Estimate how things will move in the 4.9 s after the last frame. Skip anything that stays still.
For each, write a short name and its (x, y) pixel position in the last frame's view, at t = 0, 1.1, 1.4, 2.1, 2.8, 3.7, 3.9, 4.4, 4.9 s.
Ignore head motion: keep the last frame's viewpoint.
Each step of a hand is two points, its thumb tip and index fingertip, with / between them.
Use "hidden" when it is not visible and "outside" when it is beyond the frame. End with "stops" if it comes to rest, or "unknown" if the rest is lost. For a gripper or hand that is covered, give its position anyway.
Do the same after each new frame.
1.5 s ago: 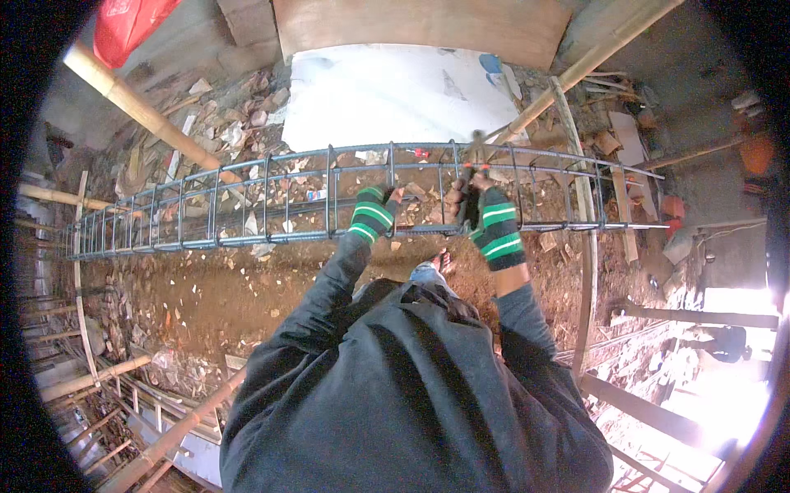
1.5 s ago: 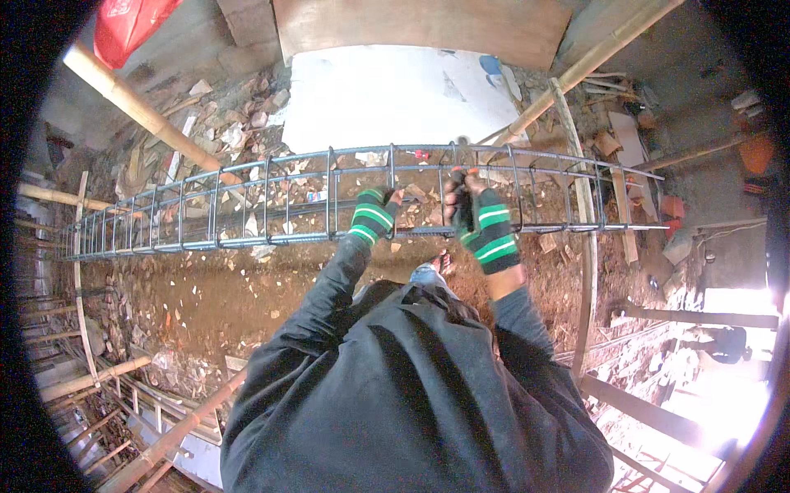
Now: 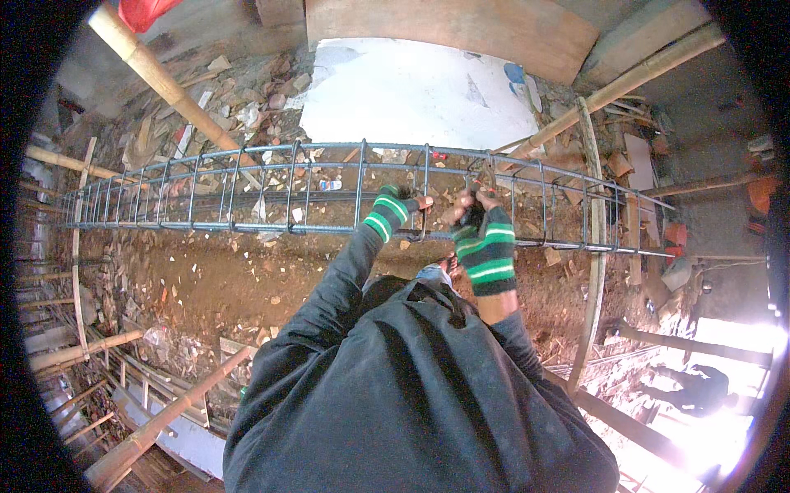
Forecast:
metal pincers with orange-trimmed black handles: (472, 200) (524, 192) (503, 215) (557, 198) stops
thin piece of tie wire: hidden hidden hidden hidden hidden (435, 264) (436, 265) (449, 261) (435, 247)
left hand: (423, 201)/(417, 203) (419, 202)/(408, 208) (399, 182)/(389, 186) (433, 170)/(441, 191) (517, 198)/(520, 217) (416, 299)/(425, 308) (401, 314)/(413, 322) (408, 318)/(422, 329) (410, 316)/(407, 311)
right hand: (474, 190)/(467, 189) (515, 214)/(521, 219) (507, 223)/(490, 229) (548, 223)/(570, 211) (518, 202)/(512, 189) (461, 213)/(455, 216) (465, 211)/(457, 213) (490, 188)/(478, 187) (483, 216)/(472, 218)

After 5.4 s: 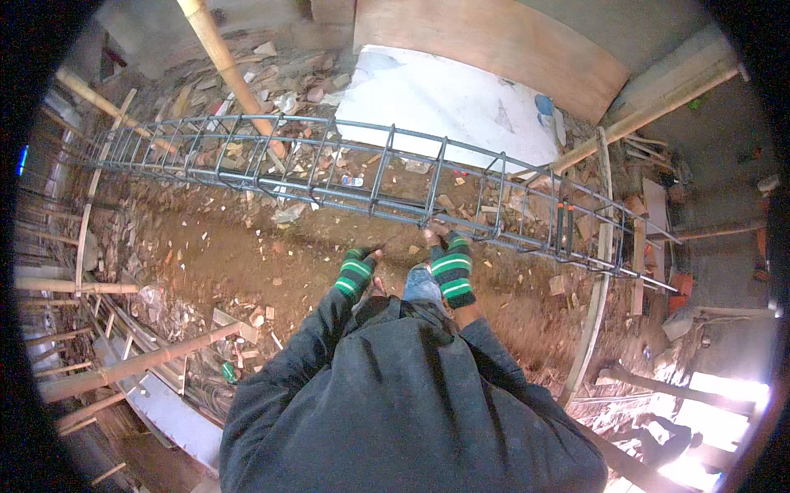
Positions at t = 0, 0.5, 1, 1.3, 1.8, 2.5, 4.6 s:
left hand: (382, 250)/(381, 247) (421, 221)/(418, 229) (429, 225)/(430, 226) (427, 224)/(429, 225) (428, 224)/(428, 225) (418, 215)/(423, 227) (469, 248)/(468, 241)
right hand: (428, 231)/(431, 227) (440, 212)/(451, 210) (444, 232)/(447, 209) (437, 248)/(437, 224) (422, 214)/(438, 190) (425, 207)/(447, 190) (428, 239)/(419, 244)

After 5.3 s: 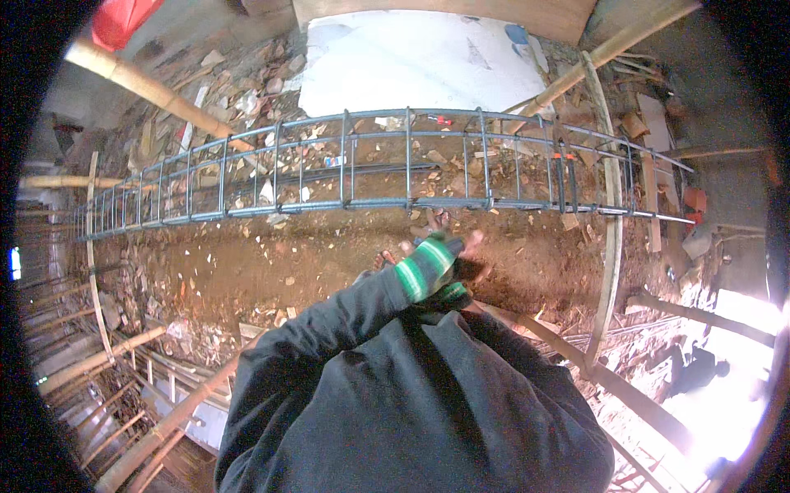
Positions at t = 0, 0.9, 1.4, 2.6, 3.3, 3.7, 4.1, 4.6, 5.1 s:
metal pincers with orange-trimmed black handles: (564, 159) (568, 158) (457, 242) (447, 232) (437, 252) (443, 251) (445, 243) (444, 249) (454, 241)
left hand: (467, 231)/(476, 226) (383, 240)/(394, 243) (444, 254)/(446, 244) (459, 232)/(460, 240) (442, 229)/(435, 221) (416, 225)/(426, 228) (423, 234)/(423, 229) (429, 233)/(432, 235) (464, 216)/(474, 237)
right hand: (415, 244)/(413, 236) (558, 165)/(561, 162) (466, 273)/(462, 256) (468, 260)/(461, 241) (445, 269)/(438, 274) (450, 276)/(458, 237) (449, 269)/(456, 252) (445, 264)/(451, 266) (454, 278)/(454, 244)

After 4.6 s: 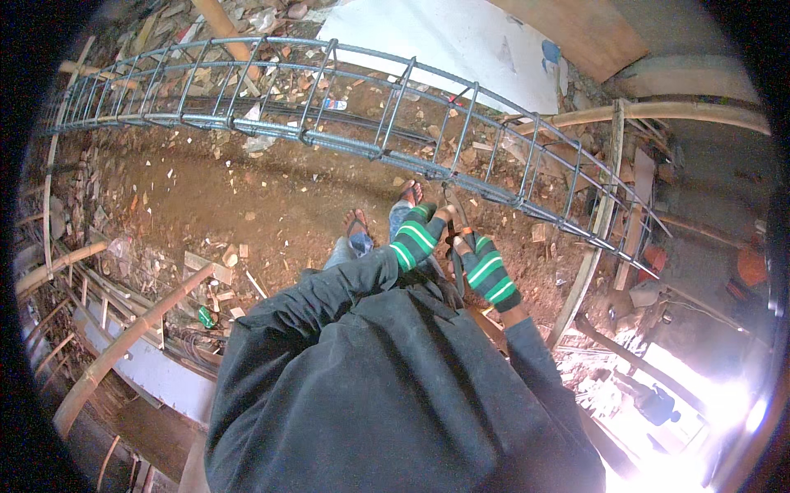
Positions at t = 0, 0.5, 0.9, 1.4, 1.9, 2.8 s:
metal pincers with orange-trimmed black handles: (459, 229) (476, 226) (494, 223) (500, 217) (459, 230) (460, 249)
left hand: (449, 209)/(446, 212) (486, 204)/(491, 227) (492, 200)/(498, 211) (499, 199)/(508, 214) (476, 209)/(464, 230) (483, 211)/(475, 222)
right hand: (456, 245)/(458, 247) (471, 262)/(478, 229) (505, 269)/(505, 233) (512, 255)/(510, 224) (456, 266)/(452, 261) (457, 266)/(451, 263)

